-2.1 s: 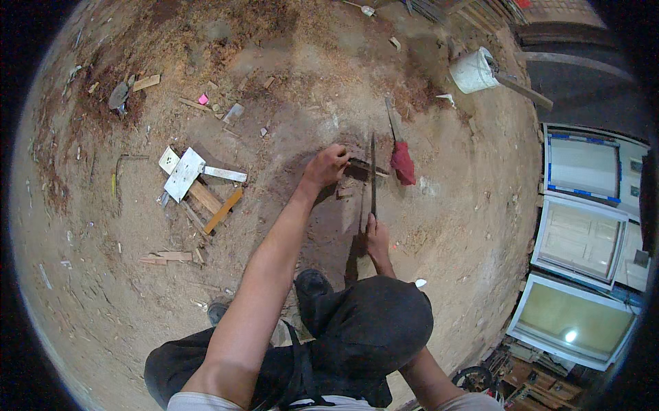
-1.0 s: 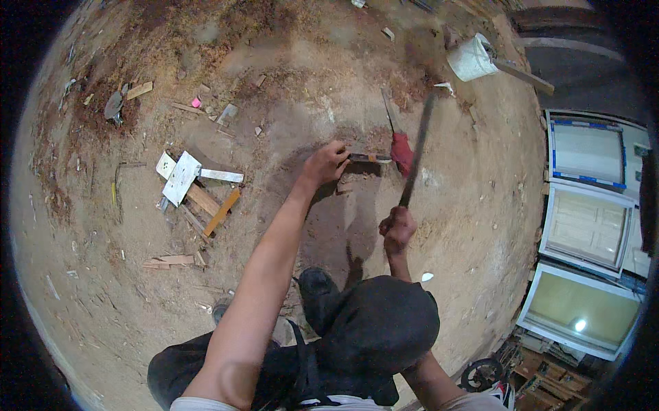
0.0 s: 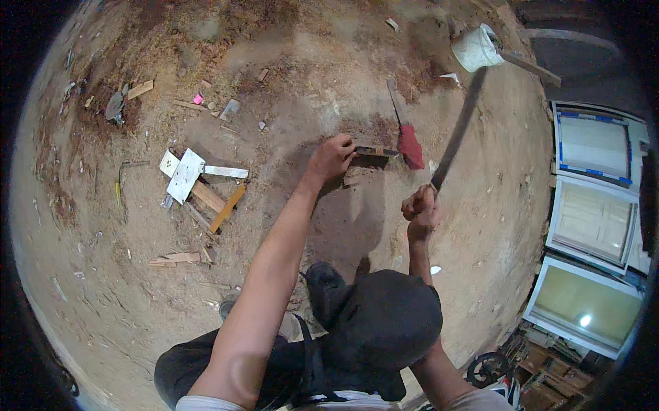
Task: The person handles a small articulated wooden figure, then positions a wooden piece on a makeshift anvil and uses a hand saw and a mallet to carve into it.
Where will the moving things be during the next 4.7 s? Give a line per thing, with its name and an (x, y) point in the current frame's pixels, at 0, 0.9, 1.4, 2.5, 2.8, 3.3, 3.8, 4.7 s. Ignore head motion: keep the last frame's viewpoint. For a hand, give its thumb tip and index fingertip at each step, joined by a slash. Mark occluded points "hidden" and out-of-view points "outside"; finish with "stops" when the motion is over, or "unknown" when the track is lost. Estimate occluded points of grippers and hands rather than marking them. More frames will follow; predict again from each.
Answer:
long steel machete: (456, 138) (417, 150) (392, 168) (438, 151) (384, 162) (380, 169) (393, 169) (427, 147)
right hand: (430, 190)/(418, 201) (400, 196)/(397, 202) (389, 206)/(388, 205) (423, 206)/(409, 204) (386, 198)/(384, 207) (384, 205)/(381, 210) (398, 209)/(392, 220) (417, 197)/(405, 205)

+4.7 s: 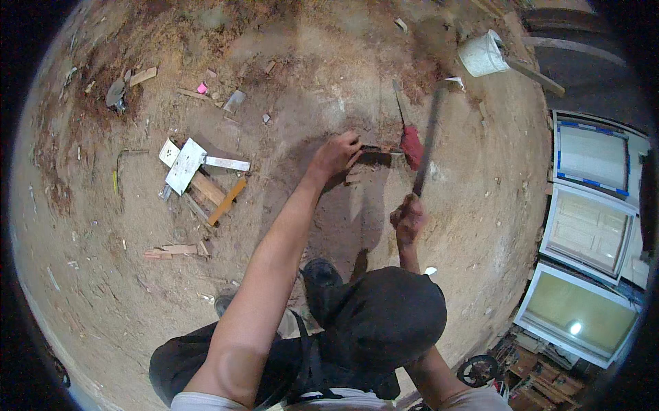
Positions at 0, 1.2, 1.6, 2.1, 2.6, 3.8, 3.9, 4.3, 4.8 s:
long steel machete: (428, 148) (387, 173) (387, 173) (407, 173) (406, 173) (380, 204) (379, 204) (380, 202) (390, 200)
notched wooden piece: (380, 150) (381, 152) (379, 153) (358, 146) (348, 161) (372, 168) stops
left hand: (360, 153)/(359, 145) (364, 154)/(363, 147) (362, 155)/(366, 144) (336, 143)/(333, 142) (318, 156)/(318, 156) (355, 177)/(351, 169) (352, 177)/(346, 170) (348, 178)/(343, 173) (350, 182)/(344, 176)
right hand: (417, 196)/(405, 204) (389, 211)/(381, 223) (393, 209)/(381, 221) (407, 213)/(398, 227) (397, 216)/(391, 224) (377, 242)/(377, 241) (377, 241)/(377, 241) (382, 241)/(382, 242) (388, 240)/(385, 243)

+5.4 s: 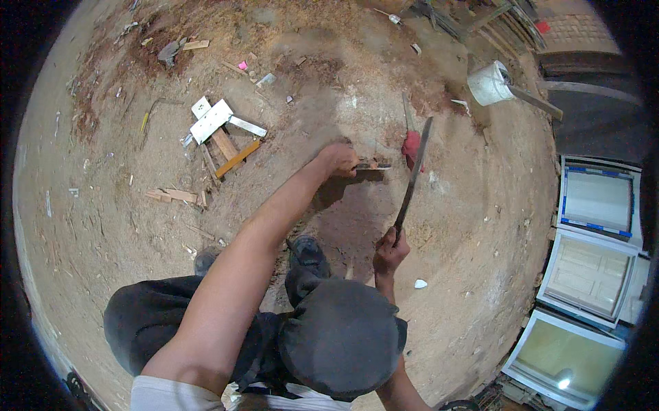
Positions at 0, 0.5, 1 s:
long steel machete: (414, 180) (428, 180) (397, 183)
right hand: (388, 228)/(383, 234) (399, 228)/(390, 234) (378, 219)/(378, 224)

